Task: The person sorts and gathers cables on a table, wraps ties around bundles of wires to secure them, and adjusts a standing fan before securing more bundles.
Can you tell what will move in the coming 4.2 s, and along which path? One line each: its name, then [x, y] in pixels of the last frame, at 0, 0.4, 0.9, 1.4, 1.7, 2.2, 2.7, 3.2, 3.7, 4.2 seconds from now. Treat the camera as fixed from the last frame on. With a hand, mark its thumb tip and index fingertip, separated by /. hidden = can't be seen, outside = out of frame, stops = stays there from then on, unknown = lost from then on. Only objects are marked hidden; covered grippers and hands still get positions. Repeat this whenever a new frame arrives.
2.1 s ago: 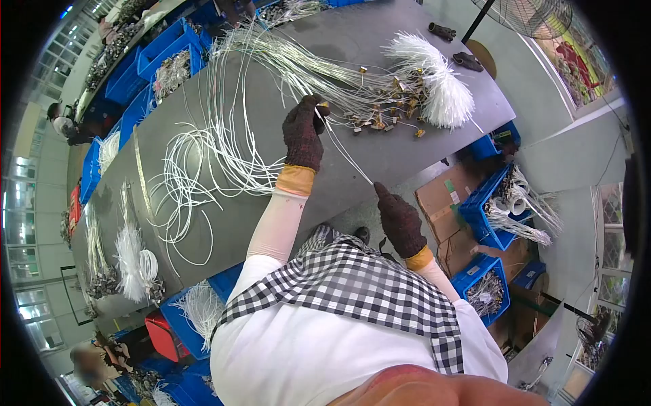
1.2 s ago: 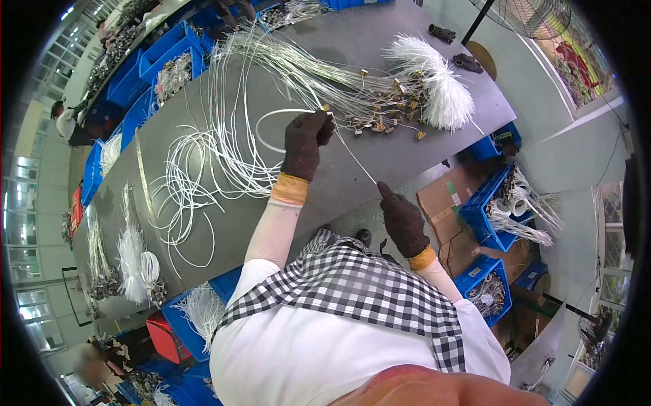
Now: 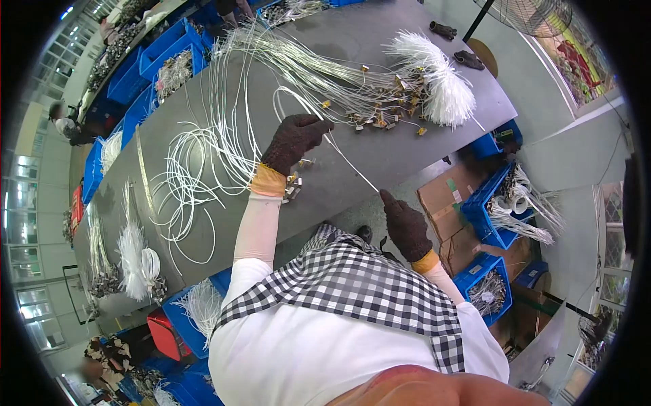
pair of white-sleeved cables with connectors: [330, 136] [343, 124] [342, 130] [347, 143] [337, 116] [346, 119] [332, 95] [347, 100] [353, 92] [370, 93]
left hand: [328, 126]/[329, 132] [335, 143]/[341, 144] [341, 147]/[354, 143] [366, 169]/[376, 164] [347, 124]/[356, 121] [374, 142]/[386, 145] [330, 85]/[344, 84] [383, 140]/[393, 139] [387, 128]/[398, 134] [401, 134]/[409, 145]
right hand: [392, 214]/[383, 192] [388, 208]/[384, 185] [383, 208]/[379, 186] [388, 206]/[377, 193] [386, 203]/[376, 195] [402, 207]/[394, 203] [405, 213]/[396, 211] [413, 200]/[404, 185] [410, 216]/[402, 208] [411, 217]/[405, 204]

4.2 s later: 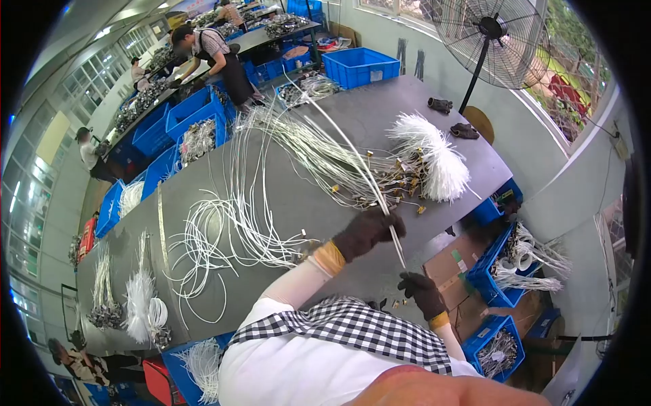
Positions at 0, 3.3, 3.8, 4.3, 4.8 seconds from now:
pair of white-sleeved cables with connectors: [369, 183] hidden hidden [242, 236] [232, 241]

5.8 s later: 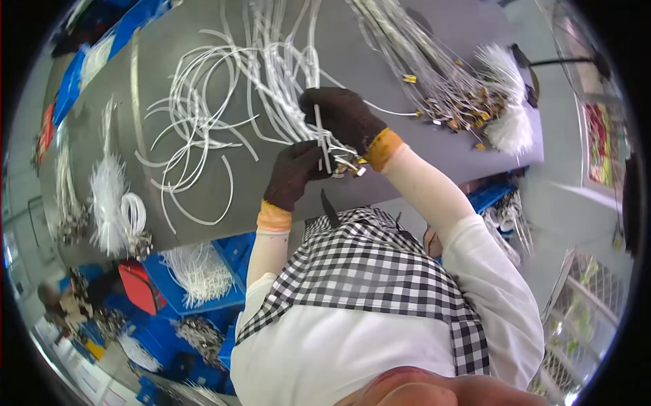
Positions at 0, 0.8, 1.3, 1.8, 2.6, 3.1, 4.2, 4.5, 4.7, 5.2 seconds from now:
pair of white sleeving tubes: [314, 76] [332, 92] [209, 165] [225, 138] [190, 127] [342, 80] [421, 86] [446, 108] [444, 95] [442, 95]
pair of thin silver wires with connectors: hidden hidden hidden hidden hidden [470, 104] [467, 182] [483, 199] [480, 196] [472, 206]
left hand: [320, 149]/[328, 147] [362, 164]/[369, 166] [270, 173]/[276, 159] [278, 176]/[279, 163] [286, 141]/[286, 127] [401, 131]/[403, 126] [463, 142]/[463, 138] [476, 169]/[477, 171] [473, 148]/[473, 149] [469, 154]/[469, 156]
right hand: [313, 106]/[306, 100] [365, 115]/[353, 108] [405, 124]/[403, 123] [389, 141]/[387, 133] [432, 145]/[430, 134] [476, 131]/[478, 121] [487, 216]/[484, 210] [487, 229]/[484, 222] [487, 246]/[483, 245] [477, 253]/[475, 248]

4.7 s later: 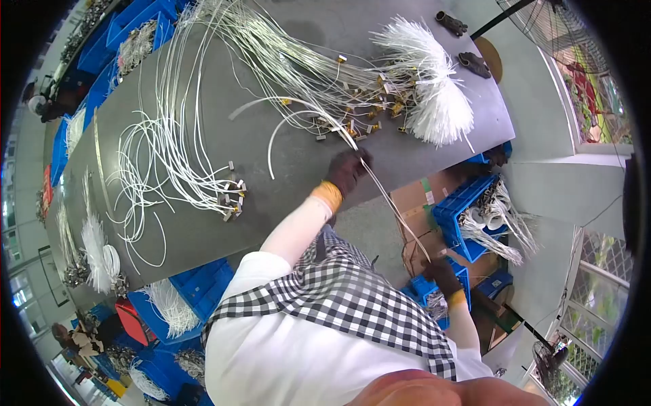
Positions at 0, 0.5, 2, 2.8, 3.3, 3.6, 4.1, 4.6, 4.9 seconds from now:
pair of white sleeving tubes: [300, 108] [298, 108] [194, 118] [180, 120] [182, 119] [183, 120] [182, 116] [182, 111] [169, 110]
pair of thin silver wires with connectors: [395, 209] [388, 223] [294, 204] [287, 212] [288, 213] [284, 212] [290, 213] [290, 213] [286, 209]
left hand: [362, 153]/[365, 155] [359, 163]/[362, 165] [229, 134]/[240, 130] [216, 135]/[227, 130] [220, 139]/[231, 136] [225, 147]/[240, 141] [220, 138]/[233, 131] [226, 140]/[238, 134] [209, 127]/[220, 119]
right hand: [428, 267]/[424, 265] [418, 275]/[415, 270] [340, 259]/[333, 245] [331, 267]/[326, 251] [332, 271]/[327, 254] [324, 263]/[319, 246] [330, 267]/[326, 251] stops

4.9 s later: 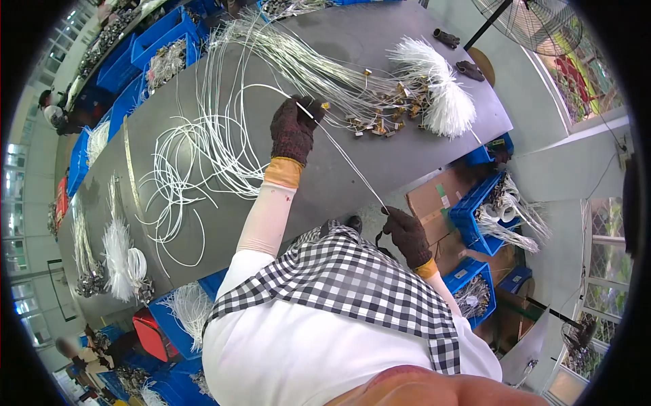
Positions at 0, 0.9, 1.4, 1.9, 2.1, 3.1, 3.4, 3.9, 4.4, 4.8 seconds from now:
pair of white sleeving tubes: [254, 86] [253, 87] [254, 93] [255, 91] [252, 92] [239, 112] [257, 101] [265, 100] [269, 98] [290, 87]
pair of thin silver wires with connectors: [354, 167] [349, 168] [350, 170] [352, 172] [354, 172] [332, 174] [335, 167] [344, 171] [346, 172] [358, 178]
left hand: [290, 103]/[297, 99] [293, 105]/[297, 99] [295, 107]/[298, 101] [301, 112]/[303, 105] [306, 119]/[309, 112] [239, 137]/[241, 138] [276, 119]/[283, 116] [286, 118]/[289, 115] [296, 121]/[300, 119] [330, 140]/[338, 138]
right hand: [391, 224]/[385, 210] [385, 222]/[380, 208] [385, 223]/[379, 209] [387, 224]/[380, 210] [386, 223]/[380, 211] [368, 219]/[362, 205] [372, 214]/[367, 199] [379, 218]/[376, 203] [379, 220]/[376, 204] [373, 213]/[372, 197]

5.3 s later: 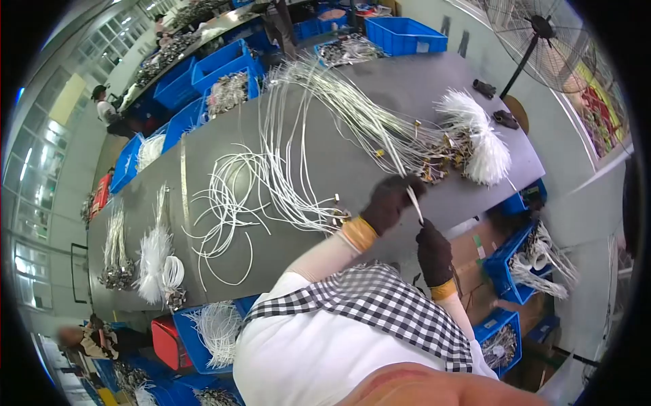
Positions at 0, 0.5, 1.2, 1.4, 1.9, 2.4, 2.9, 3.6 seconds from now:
pair of white sleeving tubes: [384, 137] [357, 89] [413, 119] [427, 109] [484, 156] [475, 137] [479, 152] [385, 134]
pair of thin silver wires with connectors: [418, 209] [408, 204] [440, 223] [456, 242] [480, 259] [478, 255] [462, 250] [414, 249]
left hand: [409, 183]/[415, 181] [377, 128]/[384, 124] [430, 170]/[438, 166] [442, 141]/[448, 140] [493, 222]/[493, 222] [494, 215]/[494, 216] [484, 207]/[486, 201] [409, 197]/[415, 199]
right hand: [422, 234]/[422, 221] [415, 242]/[409, 237] [442, 253]/[435, 250] [450, 277]/[442, 276] [470, 276]/[464, 273] [462, 284]/[459, 277] [445, 274]/[442, 267] [413, 268]/[409, 265]

